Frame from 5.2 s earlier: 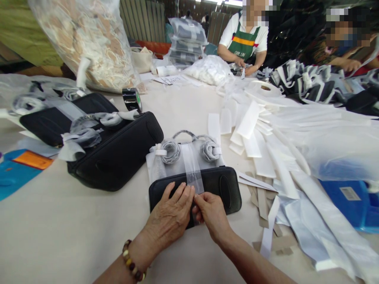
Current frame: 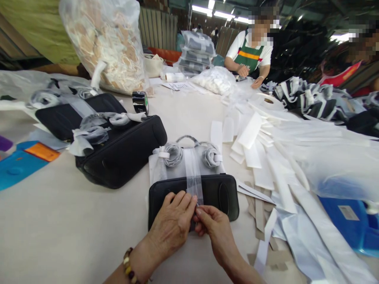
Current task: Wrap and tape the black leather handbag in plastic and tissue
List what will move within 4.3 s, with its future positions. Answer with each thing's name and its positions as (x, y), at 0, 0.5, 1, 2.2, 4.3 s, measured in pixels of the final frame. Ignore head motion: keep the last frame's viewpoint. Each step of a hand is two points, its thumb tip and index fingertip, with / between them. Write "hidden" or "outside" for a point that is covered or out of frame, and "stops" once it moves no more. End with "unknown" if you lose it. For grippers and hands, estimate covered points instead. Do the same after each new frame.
left hand: (188, 212)/(197, 198) (188, 212)/(197, 198) (186, 213)/(197, 199) (165, 191)/(160, 189) unknown
right hand: (196, 207)/(195, 211) (197, 207)/(206, 211) (198, 218)/(194, 202) (232, 198)/(231, 184) (274, 244)/(262, 233)

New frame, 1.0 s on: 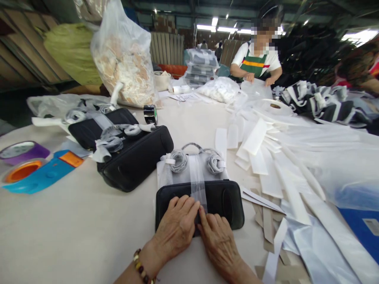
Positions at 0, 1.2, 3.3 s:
left hand: (190, 216)/(200, 203) (170, 194)/(166, 192) unknown
right hand: (201, 222)/(198, 206) (235, 204)/(236, 190) (280, 253)/(268, 241)

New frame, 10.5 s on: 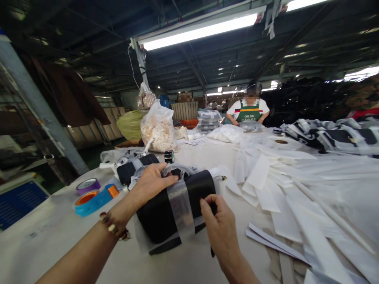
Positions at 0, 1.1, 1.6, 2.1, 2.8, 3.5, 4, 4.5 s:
black leather handbag wrapped in tissue: (178, 207) (175, 207) (175, 208) (177, 208) (177, 202) (176, 202) (183, 217) (219, 270)
black leather tag with strap: (213, 241) (196, 237) (218, 220) (222, 219) outside outside (236, 283) hidden
left hand: (179, 179)/(171, 180) (179, 184)/(175, 183) (177, 178)/(176, 182) (178, 176)/(175, 179) (175, 162)/(169, 165) (170, 164)/(163, 166) (193, 178)/(180, 179) outside
right hand: (206, 200)/(205, 206) (186, 192)/(184, 198) (189, 195)/(187, 198) (191, 191)/(190, 196) (246, 252)/(234, 253) (235, 265)/(221, 255) (244, 283)/(235, 277) outside

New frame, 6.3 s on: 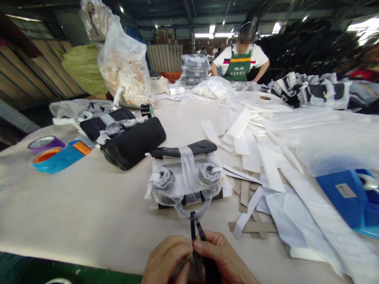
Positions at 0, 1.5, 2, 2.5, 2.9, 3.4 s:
black leather tag with strap: (199, 241) (200, 238) (204, 239) (209, 243) (210, 248) (199, 241)
right hand: (195, 244)/(194, 251) (192, 243)/(197, 253) (197, 250)/(202, 252) (209, 253)/(202, 243) (209, 253)/(202, 246) (204, 230)/(203, 231)

